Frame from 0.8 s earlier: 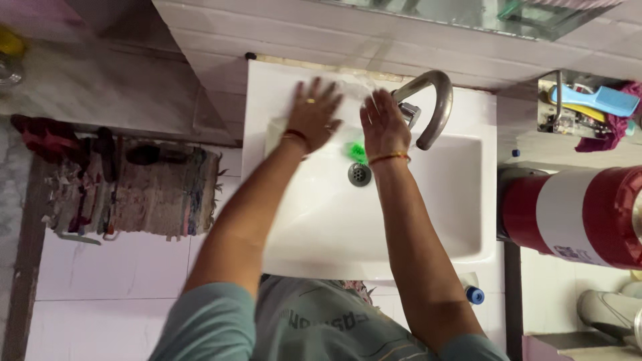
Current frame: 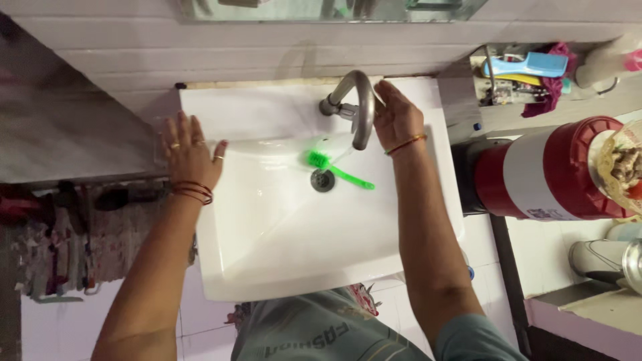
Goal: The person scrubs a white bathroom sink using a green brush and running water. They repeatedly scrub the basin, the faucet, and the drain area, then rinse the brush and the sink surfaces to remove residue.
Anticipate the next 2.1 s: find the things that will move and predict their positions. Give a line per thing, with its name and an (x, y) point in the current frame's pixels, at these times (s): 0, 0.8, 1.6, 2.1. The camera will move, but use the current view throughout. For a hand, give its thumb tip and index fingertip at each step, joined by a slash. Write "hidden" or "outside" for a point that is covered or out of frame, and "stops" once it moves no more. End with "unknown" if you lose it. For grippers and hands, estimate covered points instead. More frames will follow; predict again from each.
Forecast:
left hand: (229, 142)/(199, 116) (320, 113)/(314, 87) (280, 193)/(275, 178) (327, 267)/(315, 251)
right hand: (394, 94)/(382, 86) (355, 104)/(361, 74) (399, 175)/(398, 164) (336, 239)/(331, 230)

